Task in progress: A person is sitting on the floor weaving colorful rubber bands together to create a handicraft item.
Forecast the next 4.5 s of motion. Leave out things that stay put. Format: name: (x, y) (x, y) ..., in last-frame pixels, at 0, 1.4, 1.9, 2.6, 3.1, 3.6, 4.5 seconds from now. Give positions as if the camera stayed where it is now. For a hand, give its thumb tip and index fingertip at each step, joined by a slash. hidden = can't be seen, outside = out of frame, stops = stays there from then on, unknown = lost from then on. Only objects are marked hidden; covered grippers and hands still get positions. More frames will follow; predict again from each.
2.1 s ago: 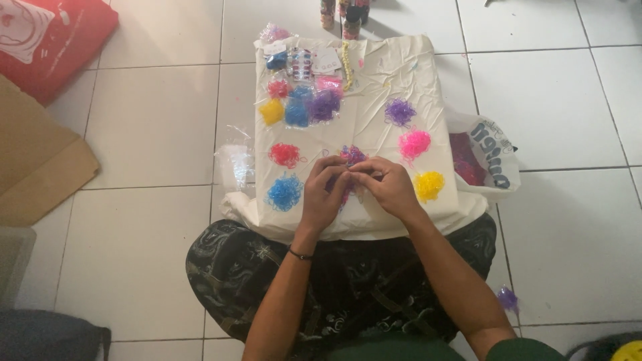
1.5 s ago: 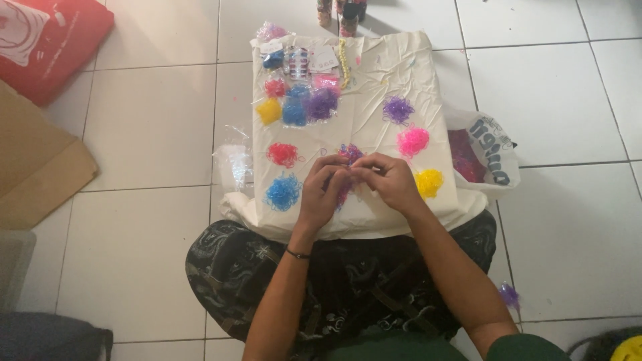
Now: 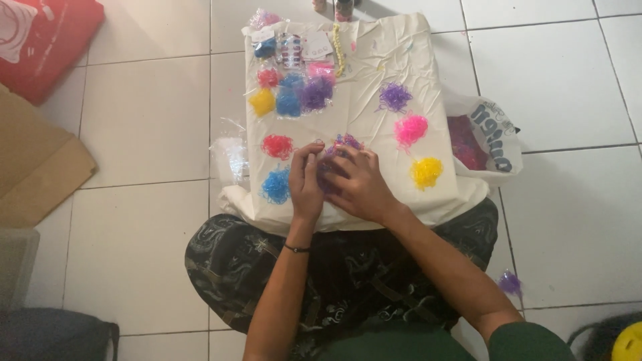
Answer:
left hand: (310, 155)/(323, 148) (302, 157)/(316, 147) (304, 156)/(319, 147) (301, 156)/(322, 150) (327, 156)/(329, 146) (348, 164)/(344, 149) (326, 159)/(337, 145)
right hand: (320, 194)/(322, 176) (347, 170)/(351, 166) (338, 166)/(332, 147) (364, 148)/(362, 132) (353, 181)/(349, 165) (355, 187)/(354, 176) (360, 168)/(359, 159)

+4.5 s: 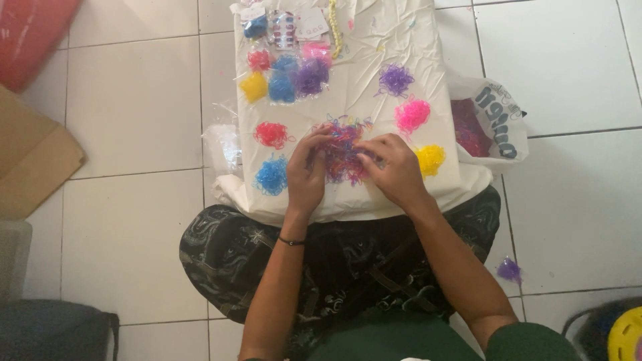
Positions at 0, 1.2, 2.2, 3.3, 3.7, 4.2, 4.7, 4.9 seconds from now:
mixed-color pile of rubber bands: (344, 152) (346, 147) (347, 148) (347, 148) (354, 150) (359, 152) stops
left hand: (322, 148)/(333, 134) (343, 154)/(343, 149) (328, 139)/(327, 131) (316, 160)/(311, 147) (368, 147)/(346, 116) (347, 147)/(348, 120) (352, 148)/(358, 136) (361, 145)/(356, 133)
right hand: (358, 157)/(358, 146) (347, 159)/(345, 154) (370, 145)/(368, 141) (373, 141)/(370, 139) (373, 130)/(376, 121) (371, 123)/(371, 118) (372, 135)/(372, 128) (373, 136)/(373, 124)

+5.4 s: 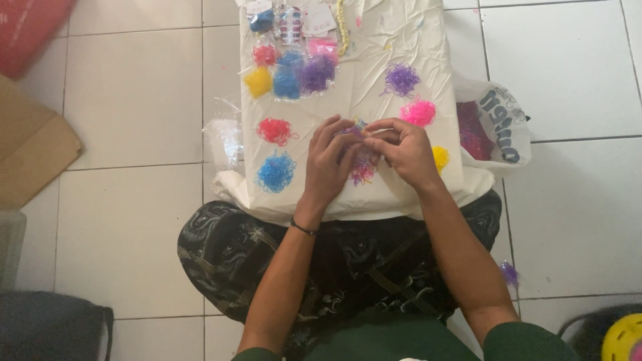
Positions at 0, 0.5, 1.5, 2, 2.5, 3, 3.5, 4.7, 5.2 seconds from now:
left hand: (361, 144)/(361, 140) (361, 144)/(355, 141) (350, 140)/(346, 132) (351, 145)/(351, 135) (348, 141)/(349, 136) (348, 142)/(348, 137) (364, 147)/(358, 144) (354, 142)/(352, 138) (350, 147)/(356, 132)
right hand: (367, 144)/(369, 131) (398, 89)/(401, 79) (375, 149)/(371, 143) (370, 132)/(367, 127) (369, 134)/(369, 128) (371, 136)/(379, 133) (366, 147)/(370, 146) (422, 86)/(420, 82) (381, 149)/(377, 139)

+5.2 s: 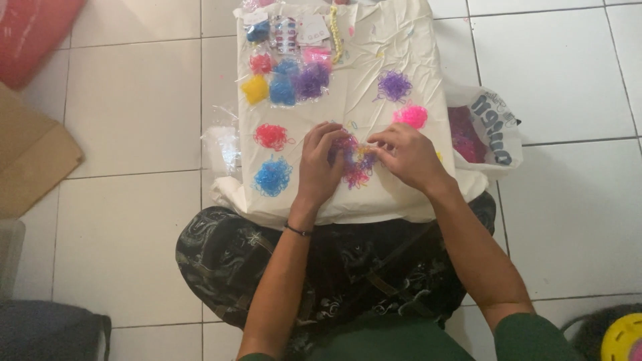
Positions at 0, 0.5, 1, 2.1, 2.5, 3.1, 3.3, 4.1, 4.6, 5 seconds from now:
left hand: (342, 149)/(347, 134) (343, 148)/(346, 134) (364, 156)/(359, 144) (353, 148)/(352, 145) stops
right hand: (373, 150)/(369, 141) (374, 168)/(373, 156) (368, 156)/(367, 151) (379, 158)/(372, 140) (387, 162)/(389, 155) (377, 146)/(378, 140) (379, 152)/(373, 139) (376, 149)/(382, 147) (406, 83)/(408, 80) (387, 161)/(390, 154)

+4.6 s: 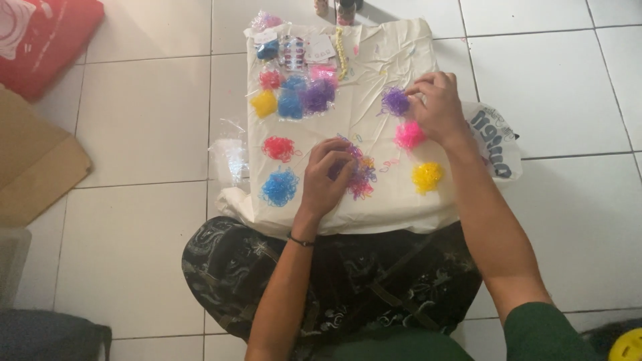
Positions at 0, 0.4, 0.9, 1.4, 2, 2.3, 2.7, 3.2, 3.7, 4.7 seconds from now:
left hand: (354, 161)/(354, 161) (356, 161)/(355, 159) (356, 161)/(357, 159) (356, 162)/(356, 156) (345, 156)/(346, 148) (326, 153)/(335, 141) (323, 154)/(333, 140) (327, 150)/(333, 141) (338, 160)/(348, 163) (319, 162)/(329, 150)
right hand: (407, 100)/(409, 97) (390, 173)/(393, 166) (377, 167)/(376, 164) (368, 161)/(371, 151) (406, 110)/(405, 104) (366, 155)/(365, 144) (352, 139)/(353, 135) (362, 148)/(364, 144) (365, 153)/(359, 145) (350, 160)/(348, 152)

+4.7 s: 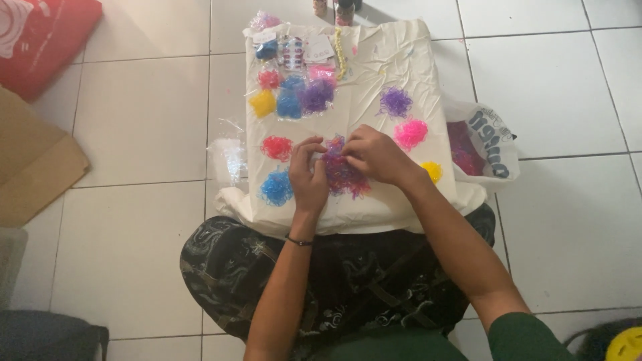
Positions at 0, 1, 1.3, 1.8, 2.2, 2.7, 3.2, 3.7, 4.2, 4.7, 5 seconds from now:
left hand: (318, 164)/(327, 152) (329, 154)/(335, 147) (346, 155)/(343, 150) (343, 152)/(342, 148) (335, 149)/(336, 145) (337, 153)/(339, 145) (327, 149)/(329, 142) (323, 149)/(327, 141) (311, 147)/(323, 138) (298, 148)/(317, 137) (298, 149)/(317, 138)
right hand: (348, 162)/(346, 155) (352, 154)/(350, 150) (350, 157)/(348, 152) (349, 157)/(347, 152) (355, 155)/(350, 151) (344, 155)/(343, 153) (395, 91)/(395, 92) (396, 86)/(394, 85) (370, 123)/(371, 119) (335, 147)/(327, 138) (330, 157)/(324, 151)

